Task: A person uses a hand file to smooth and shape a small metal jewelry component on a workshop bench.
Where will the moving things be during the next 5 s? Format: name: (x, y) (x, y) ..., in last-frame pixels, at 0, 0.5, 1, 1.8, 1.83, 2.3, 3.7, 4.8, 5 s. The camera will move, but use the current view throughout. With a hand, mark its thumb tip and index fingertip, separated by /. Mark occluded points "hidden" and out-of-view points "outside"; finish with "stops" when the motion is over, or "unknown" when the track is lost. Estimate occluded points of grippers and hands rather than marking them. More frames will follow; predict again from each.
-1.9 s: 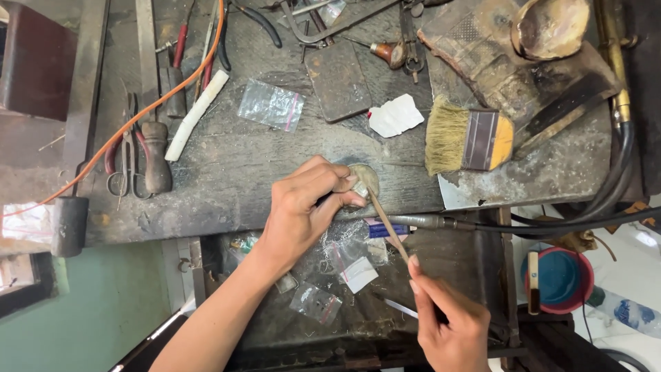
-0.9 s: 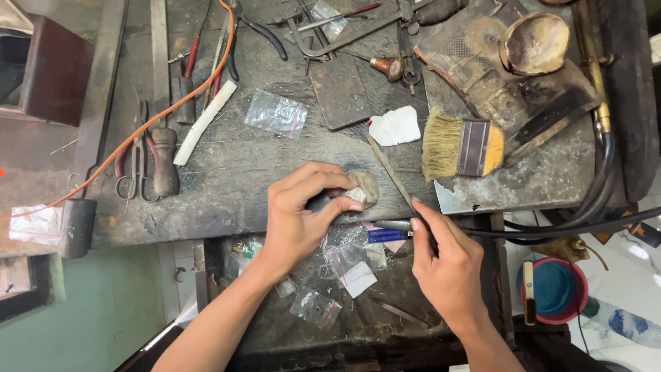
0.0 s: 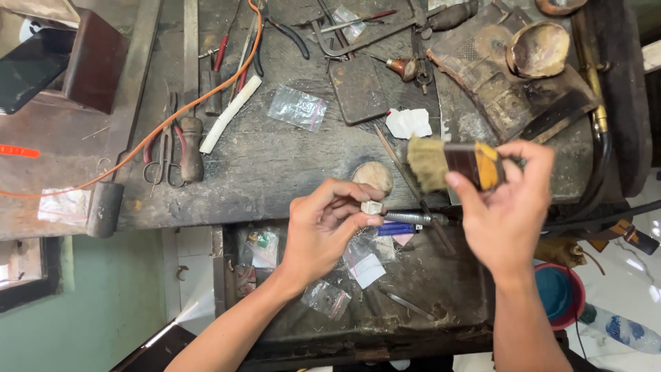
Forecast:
metal hand file: (412, 186) (412, 186) (412, 186) (444, 180) (444, 176) (461, 194) (414, 200) (417, 198) (412, 197)
small silver ring: (371, 208) (361, 216) (363, 206) (377, 189) (379, 190) (397, 171) (396, 176) (389, 156) (386, 156)
wide brush with yellow stub handle: (456, 165) (406, 218) (471, 156) (466, 159) stops
left hand: (378, 218)/(363, 203) (369, 224)/(359, 201) (367, 220)/(357, 201) (385, 202)/(382, 179) (386, 201)/(384, 180) (406, 184)/(403, 155) (395, 185)/(398, 173) (385, 153)/(395, 153) (377, 147)/(396, 150)
right hand: (454, 174)/(505, 154) (427, 222)/(444, 197) (484, 185)/(534, 155) (440, 228)/(442, 204) (437, 230)/(440, 207) (444, 246)/(456, 223) (429, 246)/(433, 228) stops

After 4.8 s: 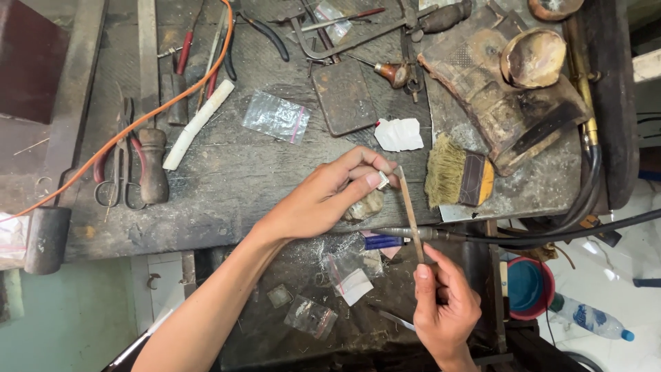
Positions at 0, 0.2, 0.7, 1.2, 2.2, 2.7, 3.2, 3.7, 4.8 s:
metal hand file: (414, 229) (408, 229) (409, 228) (408, 227) (399, 223) (397, 218) (404, 232) (410, 242) (406, 232)
left hand: (377, 178)/(387, 176) (369, 171)/(389, 172) (376, 183)/(387, 178) (372, 180)/(390, 176) (378, 189)/(383, 184) stops
right hand: (421, 270)/(428, 250) (417, 270)/(424, 250) (416, 270)/(426, 249) (416, 270)/(424, 248) (412, 259)/(418, 241) (406, 251)/(410, 236) (415, 265)/(421, 250) (420, 276)/(427, 257) (417, 271)/(423, 250)

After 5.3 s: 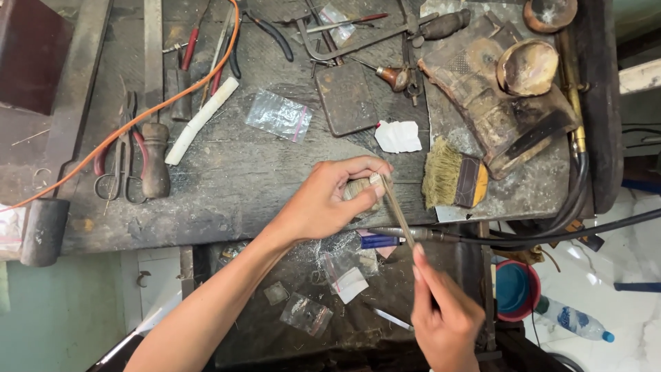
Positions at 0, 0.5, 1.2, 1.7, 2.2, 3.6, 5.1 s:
metal hand file: (407, 231) (407, 231) (385, 176) (387, 176) (392, 189) (398, 207) (405, 223)
right hand: (412, 270)/(420, 250) (412, 270)/(419, 251) (395, 221)/(398, 199) (395, 224)/(400, 203) (398, 230)/(405, 211) (404, 242)/(408, 224) (411, 260)/(417, 240)

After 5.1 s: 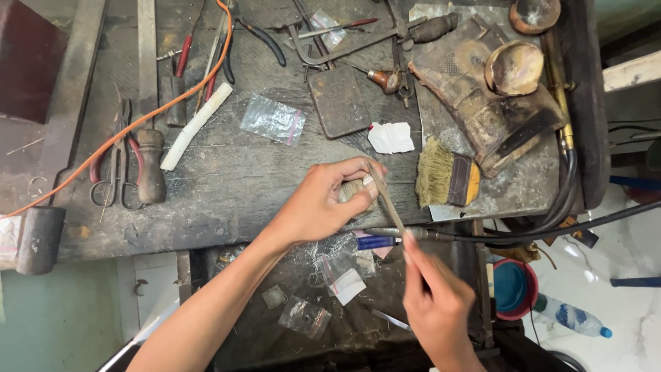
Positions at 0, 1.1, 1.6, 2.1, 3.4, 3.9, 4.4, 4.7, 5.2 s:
metal hand file: (397, 219) (386, 195) (391, 200) (394, 198) (394, 201) (394, 201) (410, 215) (401, 225) (409, 242)
small silver ring: (368, 181) (369, 180) (371, 179) (368, 185) (367, 215) (387, 205) (381, 202) stops
left hand: (371, 190)/(385, 180) (373, 191)/(387, 187) (374, 192)/(387, 187) (376, 196)/(376, 180) (380, 229)/(363, 221) (400, 217)/(399, 193) (394, 213)/(388, 198) (381, 213)/(384, 196) (384, 211)/(385, 197)
right hand: (404, 256)/(409, 236) (395, 228)/(398, 214) (403, 231)/(408, 215) (411, 231)/(419, 217) (454, 209)/(500, 174) (405, 232)/(416, 206) (417, 253)/(425, 225) (416, 267)/(420, 240) (422, 273)/(423, 253)

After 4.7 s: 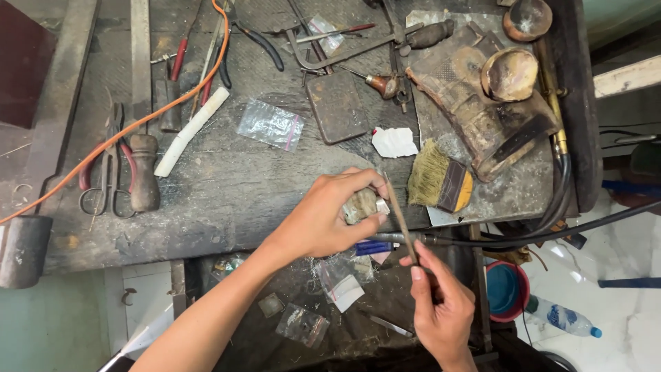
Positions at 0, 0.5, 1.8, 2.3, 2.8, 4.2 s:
metal hand file: (405, 230) (413, 248) (413, 248) (418, 253) (418, 248) (403, 209)
right hand: (416, 272)/(420, 244) (423, 278)/(424, 257) (423, 282)/(427, 268) (427, 286)/(430, 271) (425, 283)/(428, 269) (408, 252)/(411, 231)

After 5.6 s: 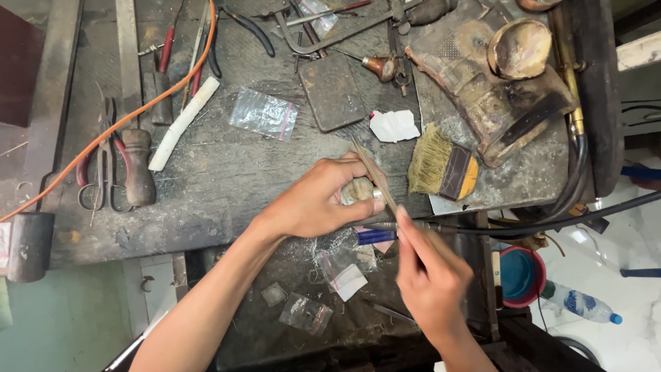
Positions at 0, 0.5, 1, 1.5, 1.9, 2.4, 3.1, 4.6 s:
metal hand file: (388, 197) (391, 204) (398, 215) (408, 241) (386, 194) (380, 183) (410, 240) (402, 190)
right hand: (400, 237)/(405, 218) (403, 244)/(407, 225) (409, 253)/(413, 233) (419, 274)/(422, 256) (400, 235)/(401, 215) (394, 226)/(396, 204) (419, 272)/(425, 253) (415, 228)/(416, 207)

